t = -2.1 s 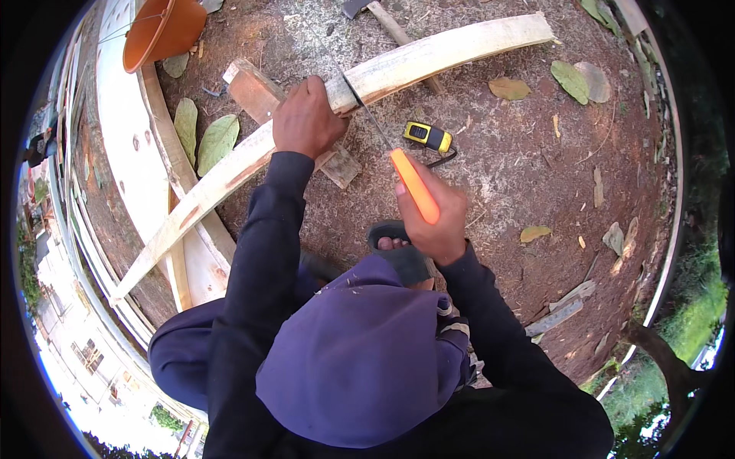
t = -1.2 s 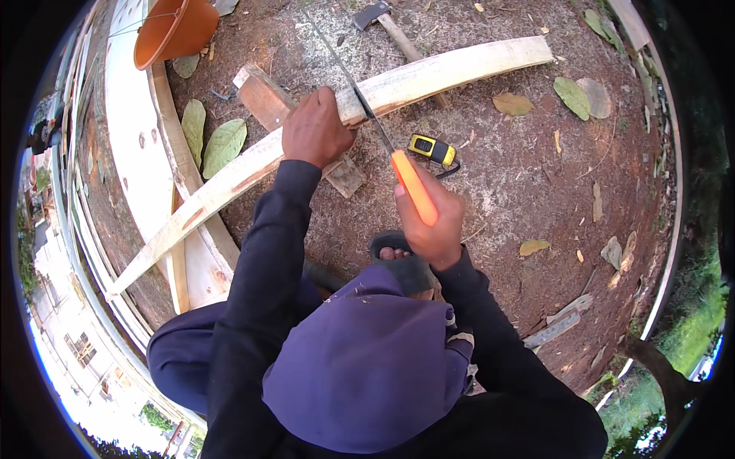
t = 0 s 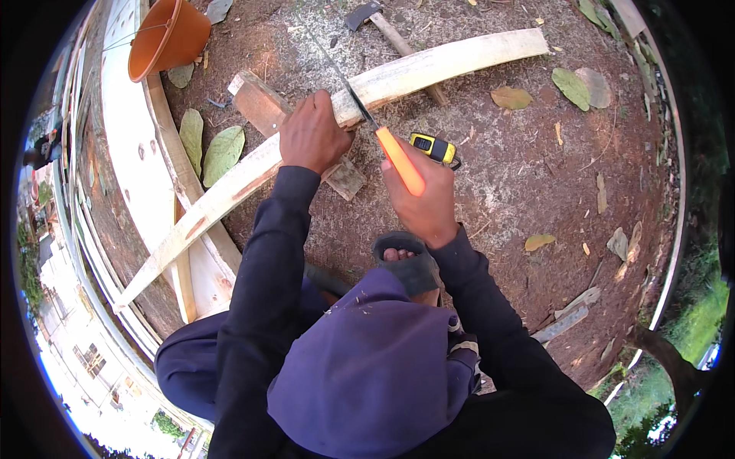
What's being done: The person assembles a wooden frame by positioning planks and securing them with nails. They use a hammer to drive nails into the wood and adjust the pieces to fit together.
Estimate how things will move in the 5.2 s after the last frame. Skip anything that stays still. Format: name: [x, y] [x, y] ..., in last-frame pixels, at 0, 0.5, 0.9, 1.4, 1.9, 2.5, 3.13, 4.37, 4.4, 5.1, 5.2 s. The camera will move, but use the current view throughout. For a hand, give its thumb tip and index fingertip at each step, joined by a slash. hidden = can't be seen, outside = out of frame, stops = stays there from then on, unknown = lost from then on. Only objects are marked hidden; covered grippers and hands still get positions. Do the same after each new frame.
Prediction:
hand saw with orange handle: [370, 119] [544, 175] [549, 142] [518, 144] [518, 144] [518, 144] [518, 144] hidden hidden hidden hidden
long pale wooden beam: [230, 189] [228, 199] [209, 194] [190, 189] [201, 177] [201, 177] [176, 162] [108, 153] [105, 158] [96, 185] [96, 185]
short pale plank with brown bark edge: [451, 60] [448, 50] [448, 50] [446, 47] [464, 26] [150, 184] [59, 108] [143, 174] [143, 174] [145, 212] [148, 209]
left hand: [334, 126]/[324, 114] [342, 130]/[328, 112] [331, 106]/[302, 84] [289, 121]/[253, 61] [235, 293]/[213, 282] [182, 247]/[194, 232] [133, 196]/[142, 187] [80, 168]/[90, 156] [78, 180]/[86, 167] [183, 224]/[172, 214] [185, 225]/[175, 215]
right hand: [389, 166]/[392, 136] [510, 197]/[543, 174] [494, 179]/[522, 154] [484, 70]/[475, 28] [509, 41]/[505, 7] [202, 163]/[146, 141] [106, 120]/[94, 63] [165, 157]/[163, 135] [165, 157]/[163, 136] [148, 213]/[151, 197] [152, 211]/[154, 195]

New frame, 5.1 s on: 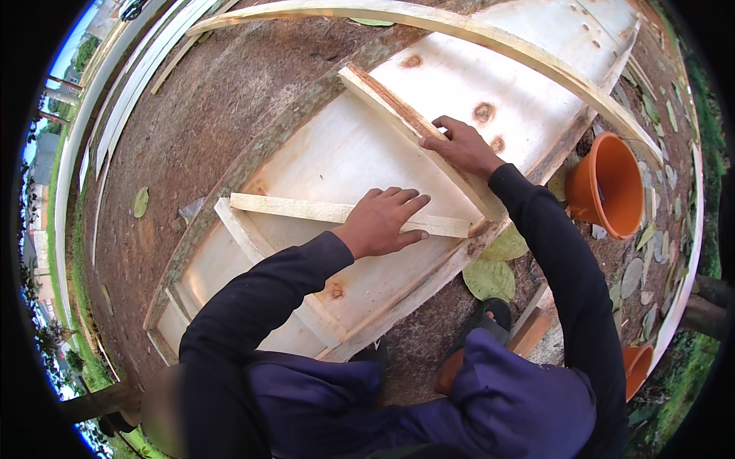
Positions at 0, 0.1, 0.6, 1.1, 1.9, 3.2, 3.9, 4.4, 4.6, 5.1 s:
short pale plank with brown bark edge: [423, 134] [422, 136] [423, 141] [419, 145] [410, 147] [415, 153] [409, 141] [407, 139] [411, 140] [412, 151]
left hand: [423, 235]/[425, 199] [421, 237]/[424, 202] [416, 238]/[419, 207] [411, 237]/[415, 211] [411, 238]/[417, 212] [412, 236]/[415, 212] [421, 236]/[422, 213] [410, 233]/[416, 207] [409, 233]/[415, 208] [400, 232]/[406, 206]
right hand: [422, 142]/[432, 130] [420, 143]/[431, 131] [418, 149]/[431, 134] [412, 154]/[418, 147] [406, 158]/[417, 154] [458, 130]/[460, 115] [449, 184]/[462, 183] [445, 189]/[459, 187] [446, 190]/[460, 184] [455, 199]/[475, 209]

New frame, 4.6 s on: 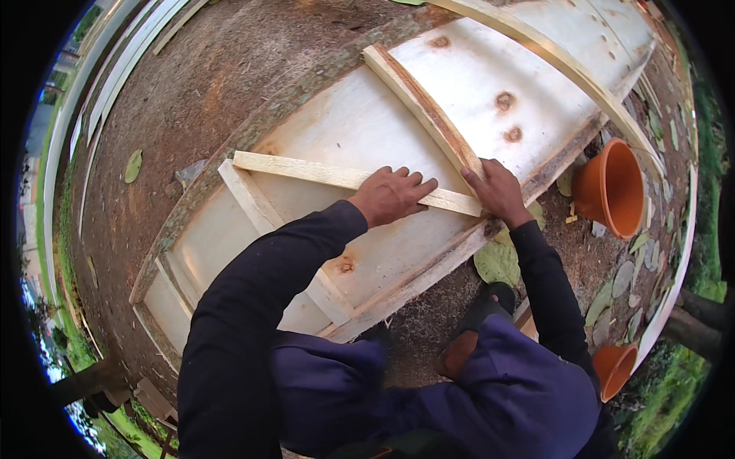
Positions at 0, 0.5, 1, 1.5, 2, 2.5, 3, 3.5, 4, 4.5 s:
short pale plank with brown bark edge: [434, 118] [438, 128] [438, 133] [460, 138] [448, 138] [444, 137] [436, 133] [436, 132] [445, 136] [451, 133]
reddish-brown wooden block: [527, 319] [527, 319] [527, 319] [527, 319] [527, 319] [520, 322] [517, 319] [568, 322] stops
left hand: [424, 210]/[432, 185] [415, 208]/[424, 183] [412, 209]/[422, 184] [479, 175]/[487, 158] [486, 173]/[487, 160] [481, 167]/[479, 160] [477, 161]/[468, 152] [474, 161]/[466, 156] [469, 172]/[468, 166] [473, 178]/[473, 169]
right hand: [464, 171]/[475, 168] [474, 181]/[489, 194] [469, 185]/[477, 187] [536, 242]/[542, 232] [555, 299]/[565, 294] [492, 347]/[515, 346] [489, 341]/[502, 341] [541, 339]/[552, 343] [622, 245]/[628, 251] [633, 221]/[642, 224]

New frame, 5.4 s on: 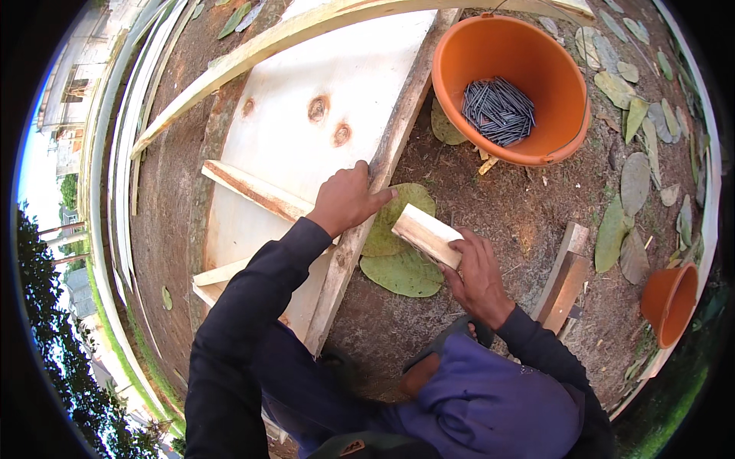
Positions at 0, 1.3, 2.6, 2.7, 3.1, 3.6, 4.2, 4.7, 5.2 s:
small pale wooden block: [428, 236] [408, 202] stops
hammer with wooden handle: [571, 321] [571, 321] [571, 321] [571, 321] [571, 321] [571, 321] [571, 321] [558, 348] [555, 331]
left hand: [389, 194]/[360, 179] [380, 191]/[357, 182] [506, 123]/[505, 114] [508, 125]/[507, 112] [495, 132]/[495, 120] [502, 115]/[503, 123] [499, 104]/[505, 94] [503, 84]/[504, 81] [439, 206]/[439, 202]
right hand: [446, 269]/[455, 242] [471, 266]/[488, 248] [509, 371]/[522, 367] [508, 373]/[521, 368] [506, 372]/[517, 368] [509, 376]/[517, 374] [501, 383]/[510, 381] [513, 380]/[525, 380] [536, 356]/[545, 352]

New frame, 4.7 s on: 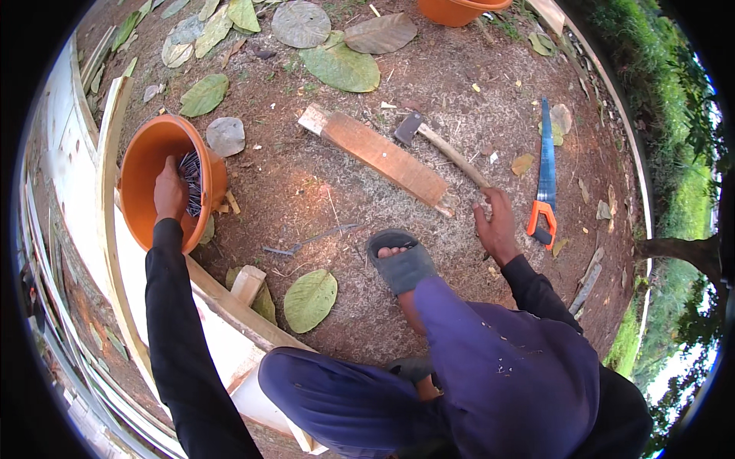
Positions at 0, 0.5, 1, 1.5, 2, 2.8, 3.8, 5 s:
short pale plank with brown bark edge: [243, 369] [243, 369] [243, 369] [243, 369] [243, 369] [243, 369] [243, 369] [237, 394]
hammer with wooden handle: [448, 150] [440, 141] [456, 148] [350, 292] [322, 332] [362, 304] [328, 337] [325, 336]
steel nail: hidden [232, 281] [274, 300] [279, 299] [280, 305] [278, 302] [285, 307] [282, 317]
steel nail: hidden [219, 273] hidden hidden hidden hidden hidden [216, 336]
left hand: [178, 167]/[178, 162] [233, 278]/[236, 272] [275, 307]/[273, 300] [281, 304]/[280, 296] [281, 310]/[277, 304] [278, 306]/[274, 303] [282, 311]/[278, 305] [220, 334]/[225, 334]
right hand: [477, 206]/[483, 191] [465, 168]/[466, 154] [493, 179]/[492, 179] [367, 295]/[361, 308] [338, 340]/[337, 353] [367, 310]/[358, 321] [342, 340]/[342, 355] [344, 335]/[342, 350]

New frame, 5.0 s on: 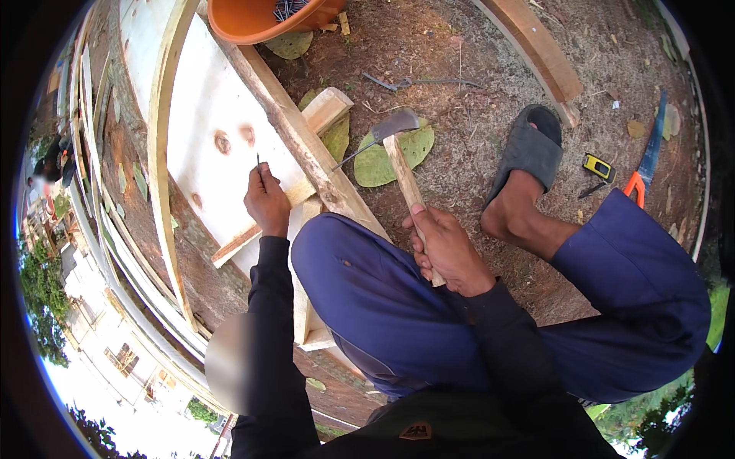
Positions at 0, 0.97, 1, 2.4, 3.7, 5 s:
hammer with wooden handle: [408, 186] [462, 159] [502, 144] [587, 173] [570, 190] [500, 178]
right hand: [427, 197]/[414, 218] [476, 186]/[459, 202] [505, 169]/[484, 183] [567, 171]/[545, 175] [556, 184]/[533, 184] [526, 180]/[501, 189]

